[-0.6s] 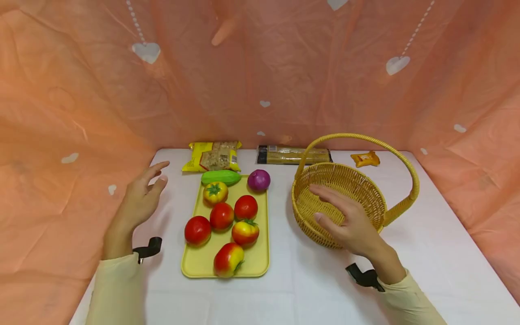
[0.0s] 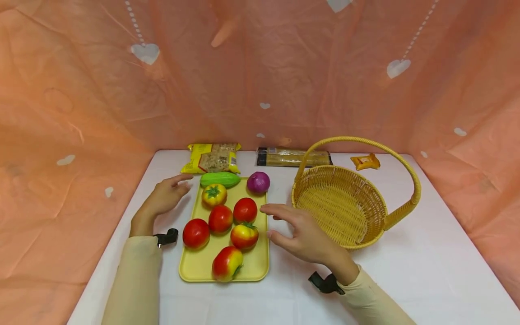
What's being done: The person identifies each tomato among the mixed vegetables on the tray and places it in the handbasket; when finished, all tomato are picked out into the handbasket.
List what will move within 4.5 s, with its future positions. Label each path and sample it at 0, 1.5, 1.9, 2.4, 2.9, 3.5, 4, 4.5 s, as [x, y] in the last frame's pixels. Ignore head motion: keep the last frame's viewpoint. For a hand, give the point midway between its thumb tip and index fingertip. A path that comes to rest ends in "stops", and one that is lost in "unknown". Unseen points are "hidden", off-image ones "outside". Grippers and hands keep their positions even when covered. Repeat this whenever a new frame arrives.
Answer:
red and yellow tomato: [245, 237] [240, 237] [236, 239] [236, 242] [266, 214] [320, 191] [310, 211] [317, 222]
left hand: [188, 182] [194, 197] stops
right hand: [260, 223] [242, 235] [238, 238] [235, 241] [267, 217] [321, 193] [310, 213] [314, 222]

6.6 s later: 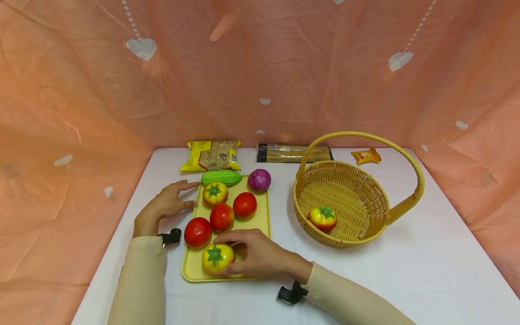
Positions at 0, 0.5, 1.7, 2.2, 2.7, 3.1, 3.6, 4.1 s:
red and yellow tomato: [219, 259] [271, 238] [331, 223] [323, 218] [324, 221] stops
right hand: [215, 259] [271, 237] [328, 222] [318, 213] [289, 208] [249, 205] [239, 198] [240, 197]

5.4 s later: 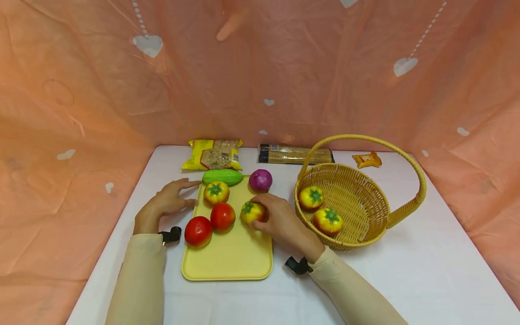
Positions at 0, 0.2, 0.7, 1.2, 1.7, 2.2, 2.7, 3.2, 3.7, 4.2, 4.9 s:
red and yellow tomato: [253, 213] [254, 212] [301, 191] [321, 209] [314, 212] [321, 213] stops
red and yellow tomato: [223, 217] [223, 217] [223, 217] [223, 217] [223, 217] [223, 217] [223, 217] [222, 216] [235, 211] [236, 208] [242, 217]
right hand: [248, 212] [251, 212] [301, 192] [320, 209] [312, 214] [303, 206] [247, 215] [211, 216] [229, 213] [234, 208] [241, 214]

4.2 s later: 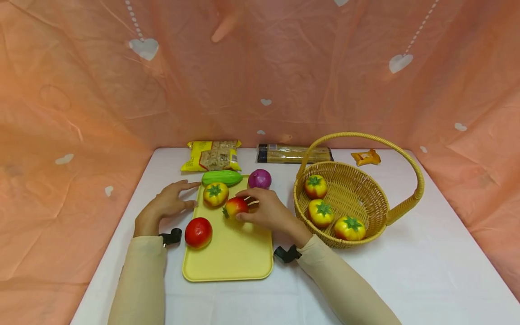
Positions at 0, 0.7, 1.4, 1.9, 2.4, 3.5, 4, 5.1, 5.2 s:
red and yellow tomato: [236, 209] [241, 218] [246, 218] [291, 217] [334, 221] [321, 217] stops
right hand: [233, 209] [240, 214] [243, 216] [294, 216] [335, 219] [308, 212] [248, 201] [213, 188] [214, 188]

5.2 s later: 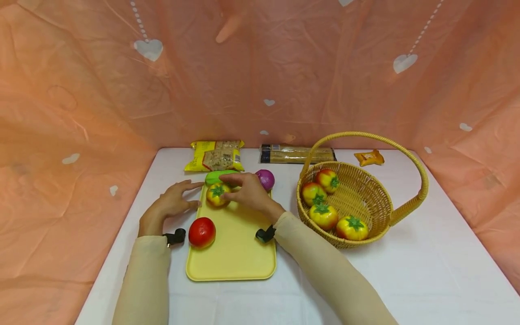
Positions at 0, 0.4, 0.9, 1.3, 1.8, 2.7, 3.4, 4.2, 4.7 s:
red and yellow tomato: [218, 194] [217, 195] [214, 195] [214, 200] [243, 205] [315, 199] [318, 202] [318, 212] [317, 213]
right hand: [217, 188] [216, 188] [214, 194] [212, 197] [243, 203] [316, 198] [319, 203] [317, 210] [302, 206]

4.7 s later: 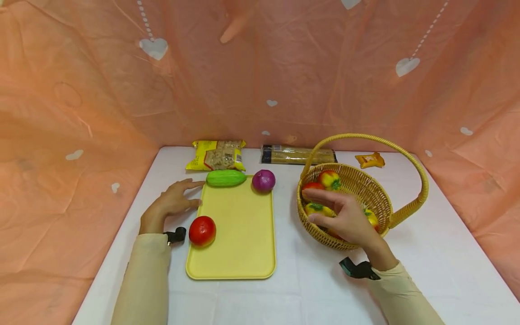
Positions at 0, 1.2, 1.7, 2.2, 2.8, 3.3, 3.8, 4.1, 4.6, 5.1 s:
red and yellow tomato: [202, 231] [203, 226] [216, 222] [246, 231] [249, 231] [251, 225] [294, 204] [318, 208] [330, 218] [322, 217]
right hand: [302, 206] [191, 229] [212, 221] [244, 224] [251, 228] [250, 226] [293, 204] [319, 211] [330, 220] [322, 219]

